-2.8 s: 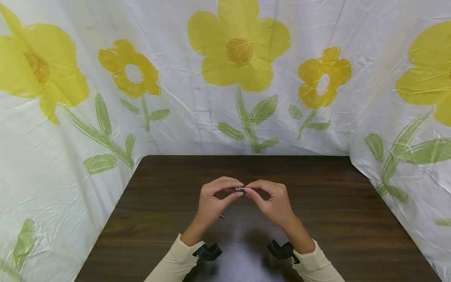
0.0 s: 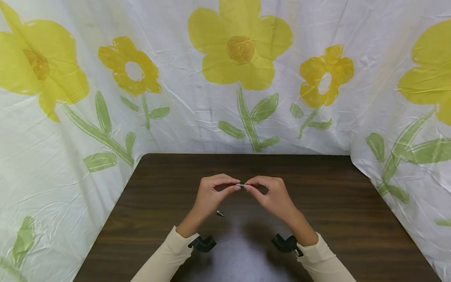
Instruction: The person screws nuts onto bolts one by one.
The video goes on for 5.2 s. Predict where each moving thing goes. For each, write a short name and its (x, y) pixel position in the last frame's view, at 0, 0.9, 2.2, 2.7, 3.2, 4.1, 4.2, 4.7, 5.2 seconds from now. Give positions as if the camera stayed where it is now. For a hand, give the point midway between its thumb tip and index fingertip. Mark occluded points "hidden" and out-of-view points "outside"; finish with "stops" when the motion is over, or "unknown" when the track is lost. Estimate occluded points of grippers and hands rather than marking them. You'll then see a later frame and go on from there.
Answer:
small silver bolt: (241, 185) (240, 193) (238, 204) (238, 204) hidden hidden hidden hidden hidden
small silver nut: (238, 185) (237, 193) (236, 204) (236, 204) hidden hidden hidden hidden hidden
left hand: (236, 186) (236, 193) (235, 205) (235, 205) (245, 200) (256, 205) (258, 205) (260, 204) (262, 204)
right hand: (242, 188) (240, 195) (238, 206) (237, 206) (247, 203) (271, 203) stops

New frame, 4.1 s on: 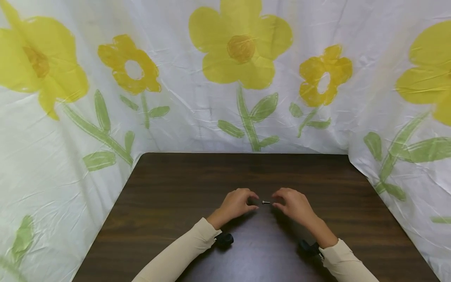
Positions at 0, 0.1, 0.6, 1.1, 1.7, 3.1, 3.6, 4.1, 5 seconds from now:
small silver bolt: (266, 202) (266, 202) (266, 202) (266, 202) (267, 202) (263, 203) (258, 196) (249, 187) (249, 185)
small silver nut: hidden (275, 204) (275, 204) (275, 203) (274, 204) (275, 203) (274, 198) (268, 188) (253, 185)
left hand: (256, 204) (257, 204) (259, 203) (262, 203) (263, 203) (260, 201) (255, 196) (246, 187) (244, 185)
right hand: (270, 202) (272, 203) (274, 205) (272, 205) (271, 206) (272, 205) (272, 201) (266, 191) (253, 186)

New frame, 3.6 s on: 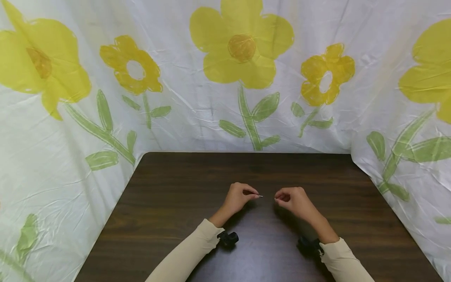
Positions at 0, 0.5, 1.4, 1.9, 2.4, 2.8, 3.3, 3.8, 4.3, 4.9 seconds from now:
small silver bolt: (259, 196) (251, 186) (250, 184) stops
small silver nut: (276, 197) (270, 188) (254, 185) stops
left hand: (256, 195) (247, 186) (245, 185) stops
right hand: (273, 200) (268, 190) (254, 186) (249, 185) (248, 184) (249, 183) (248, 183) (251, 185) (253, 180) (249, 185)

